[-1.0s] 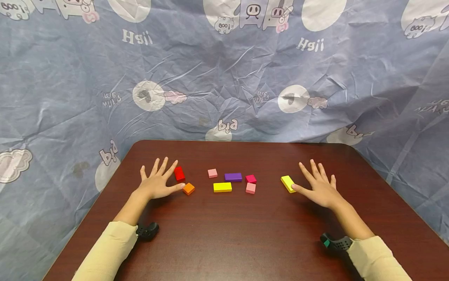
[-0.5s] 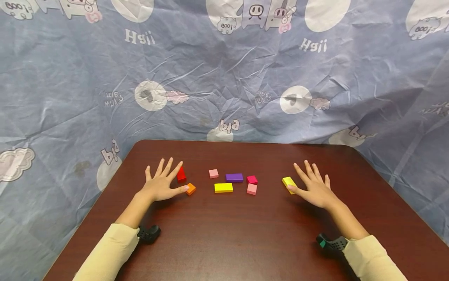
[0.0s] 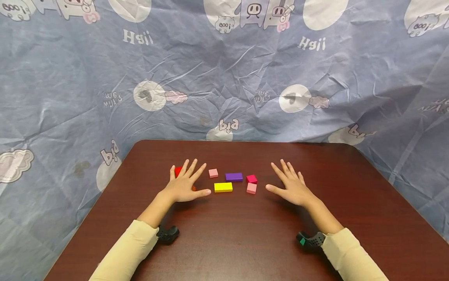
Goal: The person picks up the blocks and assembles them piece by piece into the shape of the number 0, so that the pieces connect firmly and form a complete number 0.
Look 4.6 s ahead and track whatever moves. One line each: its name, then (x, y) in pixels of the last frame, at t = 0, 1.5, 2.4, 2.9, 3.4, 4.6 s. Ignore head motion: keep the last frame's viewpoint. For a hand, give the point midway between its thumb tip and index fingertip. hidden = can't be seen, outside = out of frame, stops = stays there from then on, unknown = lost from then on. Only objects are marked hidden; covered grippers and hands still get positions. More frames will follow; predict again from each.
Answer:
yellow rectangular block: (223, 187) (224, 187) (235, 208) stops
left hand: (213, 177) (226, 189) (236, 210) stops
right hand: (274, 175) (235, 189) (246, 209) (247, 212) (254, 195) (256, 193)

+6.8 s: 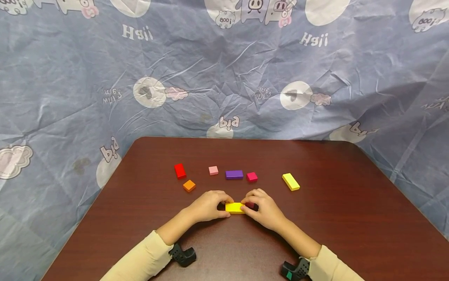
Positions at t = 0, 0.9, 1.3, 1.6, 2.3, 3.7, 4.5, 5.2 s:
orange square block: (189, 186) (190, 184) (194, 185) (202, 187) (217, 198) hidden hidden hidden
left hand: (237, 210) (196, 186) (201, 185) (210, 188) (224, 200) (234, 208) stops
right hand: (246, 208) (245, 207) (245, 208) (246, 208) (246, 208) (246, 208) (288, 181) (289, 183)

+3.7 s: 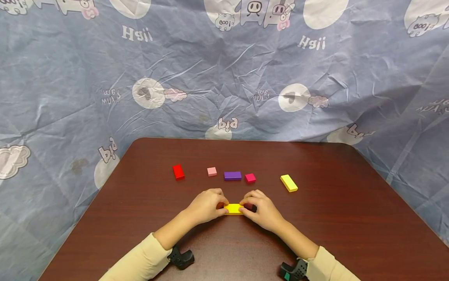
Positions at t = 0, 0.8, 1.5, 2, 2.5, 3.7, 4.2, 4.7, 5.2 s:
yellow rectangular block: (289, 183) (289, 183) (285, 184) (264, 190) (253, 187) (248, 187) stops
right hand: (244, 209) (286, 182) (287, 184) (268, 190) (257, 188) (252, 188) (252, 189) (251, 191) (250, 194)

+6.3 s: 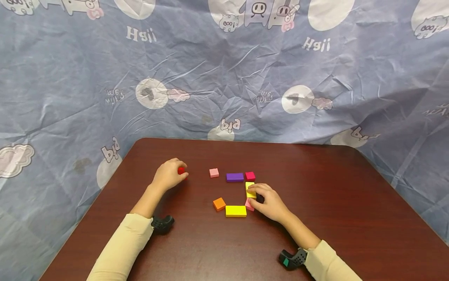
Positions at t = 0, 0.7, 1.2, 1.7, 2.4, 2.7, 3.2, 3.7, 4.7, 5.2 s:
red rectangular block: (181, 171) (182, 173) (196, 179) (211, 185) (217, 190) stops
left hand: (192, 172) (187, 174) (203, 179) (217, 185) (224, 191) (223, 190) (223, 191) (223, 190) (226, 199) (226, 199)

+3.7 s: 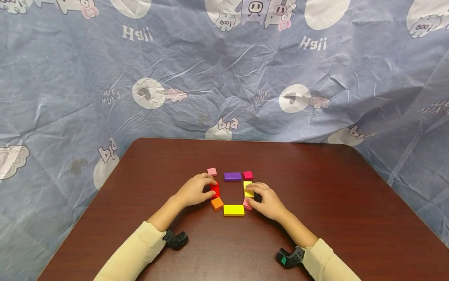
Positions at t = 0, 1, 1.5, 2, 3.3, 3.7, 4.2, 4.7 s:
left hand: (221, 190) (224, 199) (224, 198) (224, 198) (224, 198) (223, 198) (224, 194) (219, 170)

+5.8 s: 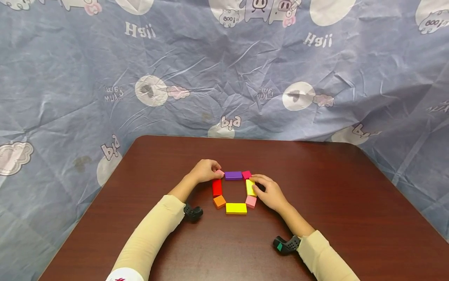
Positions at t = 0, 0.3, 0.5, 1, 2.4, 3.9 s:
purple rectangular block: (234, 176) (234, 176) (234, 176) (234, 176) (238, 165) (235, 170)
left hand: (227, 173) (228, 173) (228, 173) (227, 174) (225, 184) (225, 184)

